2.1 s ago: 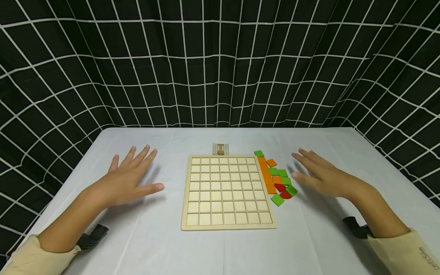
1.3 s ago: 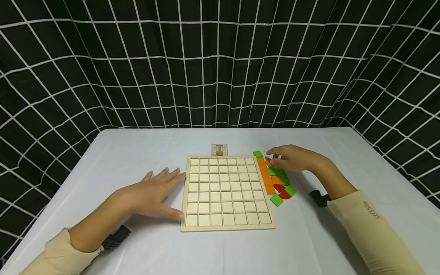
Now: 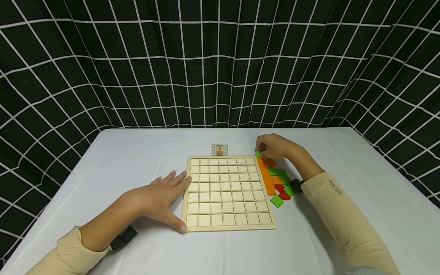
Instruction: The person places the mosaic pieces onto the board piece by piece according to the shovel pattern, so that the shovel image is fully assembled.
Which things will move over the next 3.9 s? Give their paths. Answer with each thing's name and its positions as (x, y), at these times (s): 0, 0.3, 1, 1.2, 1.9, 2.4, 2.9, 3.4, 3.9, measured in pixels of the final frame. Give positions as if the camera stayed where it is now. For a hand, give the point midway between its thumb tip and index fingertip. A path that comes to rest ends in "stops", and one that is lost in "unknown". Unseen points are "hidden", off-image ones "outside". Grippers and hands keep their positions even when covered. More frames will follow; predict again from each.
green square tile: (258, 154) (259, 152) (249, 151) (246, 153) (236, 155) (230, 155) (223, 156) (219, 156) (215, 157)
right hand: (264, 154) (265, 151) (255, 150) (251, 151) (241, 153) (236, 154) (229, 154) (224, 154) (220, 154)

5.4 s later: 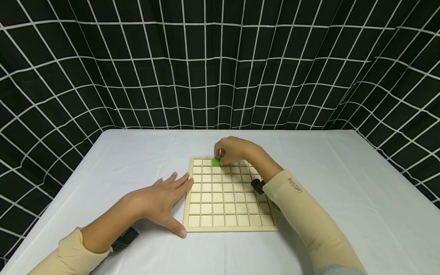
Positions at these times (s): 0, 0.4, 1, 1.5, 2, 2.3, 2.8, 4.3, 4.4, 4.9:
green square tile: hidden hidden hidden hidden hidden hidden (276, 174) (251, 160) (248, 160) (240, 161)
right hand: (224, 161) (248, 154) (277, 173) (279, 176) (279, 176) (280, 177) (281, 177) (257, 158) (254, 158) (246, 159)

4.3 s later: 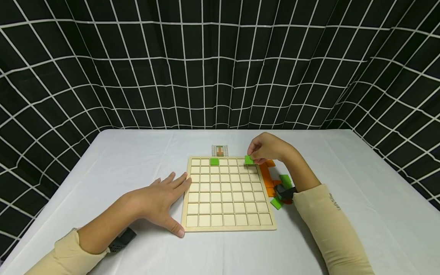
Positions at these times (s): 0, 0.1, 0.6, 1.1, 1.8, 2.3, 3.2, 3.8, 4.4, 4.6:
green square tile: (249, 160) (245, 160) (238, 160) (237, 160) (229, 159) (224, 160) stops
right hand: (255, 158) (251, 157) (244, 158) (242, 157) (234, 157) (230, 159) (229, 160) (240, 164) (284, 172) (290, 177)

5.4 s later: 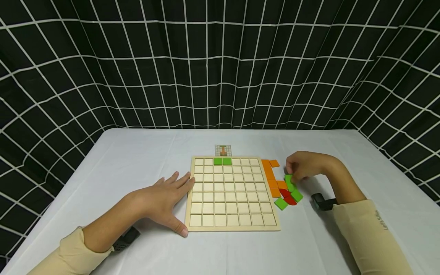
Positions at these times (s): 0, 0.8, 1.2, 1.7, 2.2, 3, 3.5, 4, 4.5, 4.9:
green square tile: (289, 179) (285, 176) (278, 172) (267, 165) (253, 162) (240, 161) (236, 161) stops
right hand: (297, 179) (291, 173) (286, 169) (273, 162) (260, 160) (246, 158) (242, 158) (247, 160) (272, 159) (277, 164)

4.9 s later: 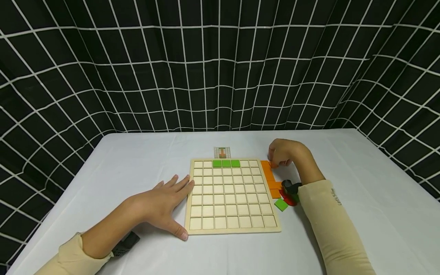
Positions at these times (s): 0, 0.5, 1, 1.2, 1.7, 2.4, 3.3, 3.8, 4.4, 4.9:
orange square tile: (274, 165) (273, 164) (273, 161) (272, 161) (263, 157) (243, 164) (233, 169) (229, 170) stops
right hand: (276, 165) (278, 167) (277, 162) (276, 160) (266, 155) (246, 162) (237, 167) (234, 167) (232, 165) (235, 175)

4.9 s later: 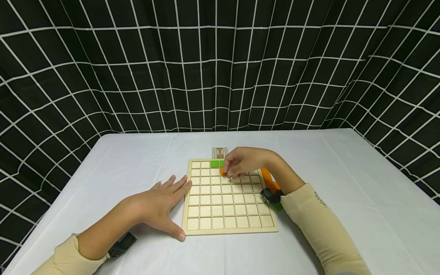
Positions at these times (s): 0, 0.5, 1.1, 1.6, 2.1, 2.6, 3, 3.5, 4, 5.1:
orange square tile: hidden hidden (262, 164) (263, 163) (262, 162) (262, 160) (259, 161) (254, 164) (251, 166) (239, 174)
right hand: (232, 175) (245, 166) (269, 168) (270, 165) (268, 162) (267, 160) (265, 160) (260, 162) (258, 166) (247, 172)

